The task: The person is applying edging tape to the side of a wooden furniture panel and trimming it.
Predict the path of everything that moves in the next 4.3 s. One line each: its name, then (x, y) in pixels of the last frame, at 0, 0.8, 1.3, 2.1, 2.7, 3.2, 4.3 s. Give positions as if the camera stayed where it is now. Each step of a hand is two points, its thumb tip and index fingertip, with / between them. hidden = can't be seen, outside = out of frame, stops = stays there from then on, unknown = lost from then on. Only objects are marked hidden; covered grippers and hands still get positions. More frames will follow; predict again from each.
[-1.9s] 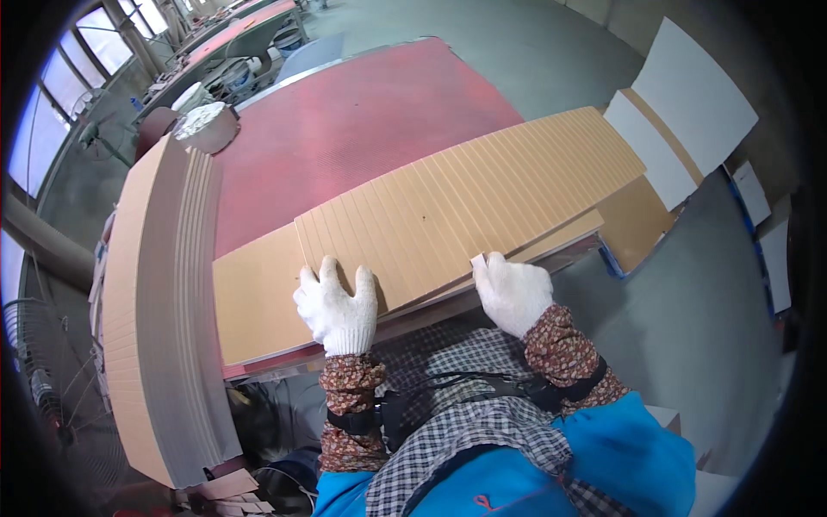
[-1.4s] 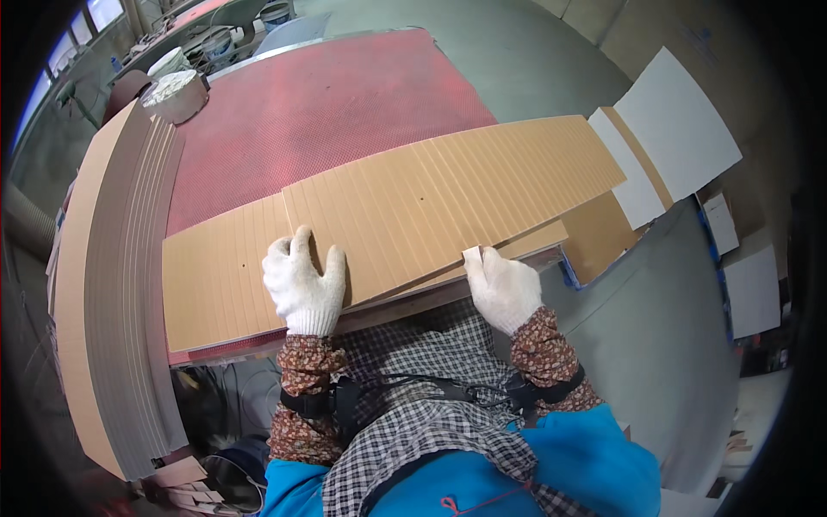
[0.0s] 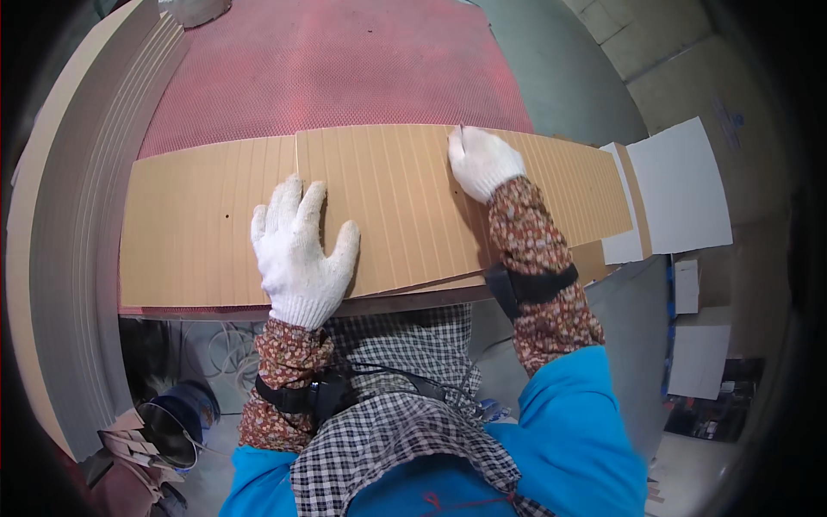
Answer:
small folded sandpaper piece: (459, 131) (474, 283) (451, 192) (443, 169) (456, 295) (450, 280) (425, 165)
long grooved wooden panel: (447, 202) (451, 214) (432, 192) (417, 214) (433, 224) (423, 208) (395, 202)
left hand: (342, 229)/(314, 188) (341, 235)/(314, 195) (334, 222)/(307, 182) (326, 241)/(298, 203) (332, 244)/(302, 205) (326, 234)/(300, 196) (323, 229)/(296, 192)
right hand: (457, 138)/(463, 150) (471, 295)/(473, 280) (454, 200)/(461, 209) (440, 178)/(452, 187) (450, 301)/(459, 301) (445, 290)/(447, 278) (425, 181)/(432, 173)

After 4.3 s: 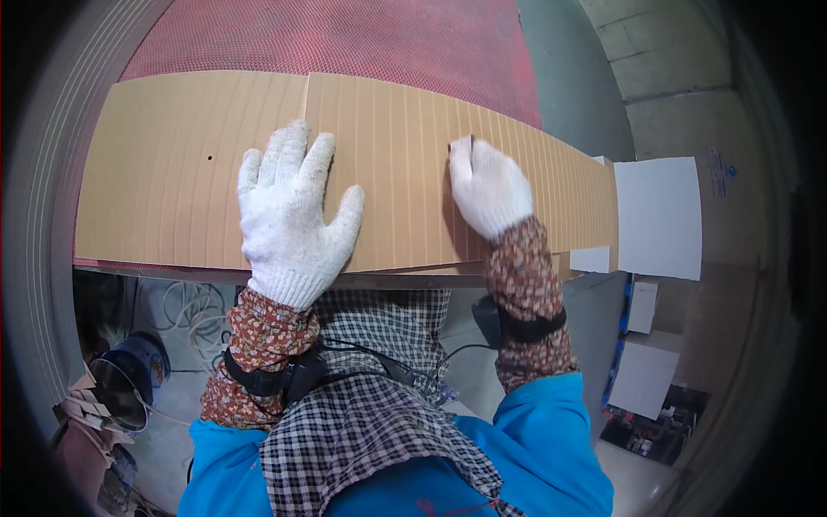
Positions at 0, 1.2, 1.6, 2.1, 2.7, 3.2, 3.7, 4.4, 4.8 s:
small folded sandpaper piece: (463, 142) (463, 285) (453, 285) (443, 132) (441, 83) (442, 271) (430, 283) (416, 71) (426, 88)
long grooved wooden panel: (443, 178) (468, 210) (465, 207) (417, 177) (434, 194) (441, 206) (443, 207) (412, 177) (415, 204)
left hand: (345, 191)/(322, 138) (344, 208)/(317, 156) (343, 208)/(318, 153) (335, 196)/(308, 140) (326, 207)/(300, 153) (323, 212)/(295, 157) (328, 212)/(297, 156) (319, 201)/(289, 146) (322, 213)/(293, 157)
right hand: (461, 159)/(466, 152) (457, 292)/(466, 298) (444, 294)/(454, 290) (439, 140)/(447, 151) (434, 87)/(442, 101) (435, 280)/(442, 271) (422, 292)/(433, 294) (416, 86)/(422, 87) (421, 100)/(429, 105)

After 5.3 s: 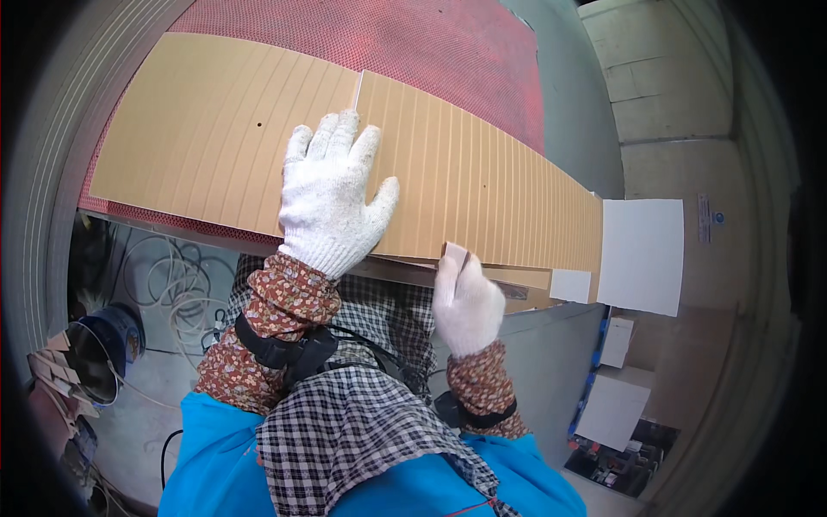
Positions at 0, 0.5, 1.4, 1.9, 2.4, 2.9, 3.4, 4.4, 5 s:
small folded sandpaper piece: (455, 252) (446, 265) (453, 69) (450, 143) (443, 260) (434, 245) (434, 80) (428, 256) (428, 256)
long grooved wooden panel: hidden hidden (460, 167) (520, 199) (482, 192) (484, 185) (437, 163) (478, 192) (485, 196)
right hand: (447, 259)/(454, 256) (439, 268)/(443, 278) (445, 72)/(451, 89) (446, 155)/(451, 157) (430, 265)/(439, 265) (426, 255)/(435, 244) (429, 87)/(434, 97) (419, 263)/(427, 270) (421, 261)/(427, 265)

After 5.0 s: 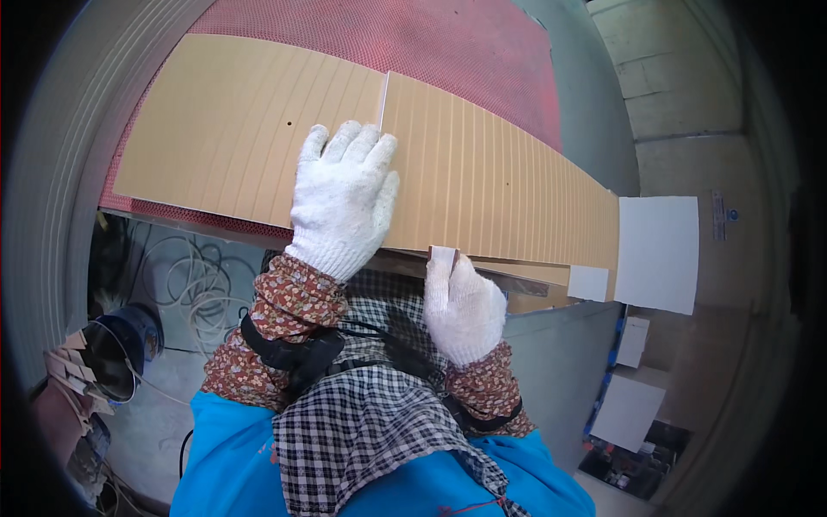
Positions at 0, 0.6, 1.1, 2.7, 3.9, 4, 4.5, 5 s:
small folded sandpaper piece: (443, 255) (453, 100) (453, 78) (446, 118) (432, 228) (430, 247) (423, 245) (434, 94)
long grooved wooden panel: (504, 189) (545, 191) (461, 182) (525, 173) (492, 186) (494, 188) (501, 185) (525, 174)
right hand: (435, 260)/(443, 264) (446, 108)/(454, 119) (446, 81)/(452, 93) (440, 127)/(447, 131) (420, 240)/(428, 235) (421, 256)/(429, 259) (414, 258)/(421, 242) (427, 103)/(433, 112)

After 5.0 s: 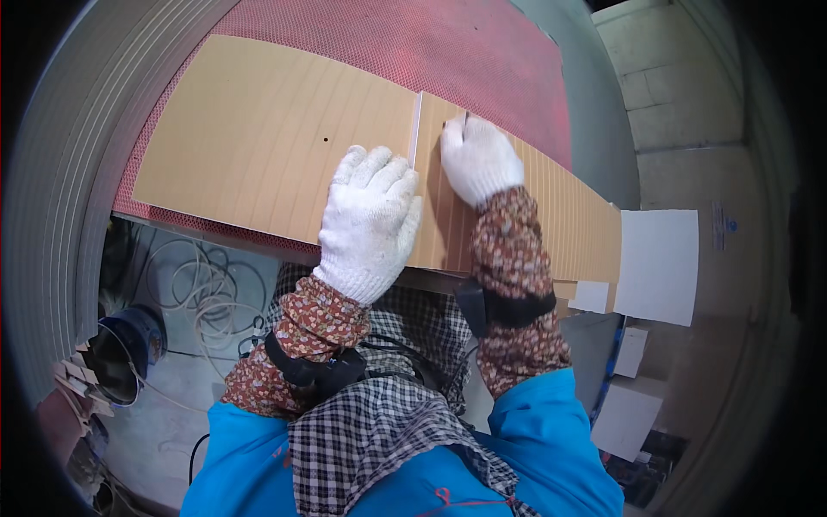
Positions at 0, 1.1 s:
small folded sandpaper piece: (459, 120) (442, 254)
long grooved wooden panel: (547, 217) (511, 225)
left hand: (413, 201)/(413, 173) (406, 214)/(407, 188)
right hand: (452, 130)/(457, 137) (427, 268)/(440, 263)

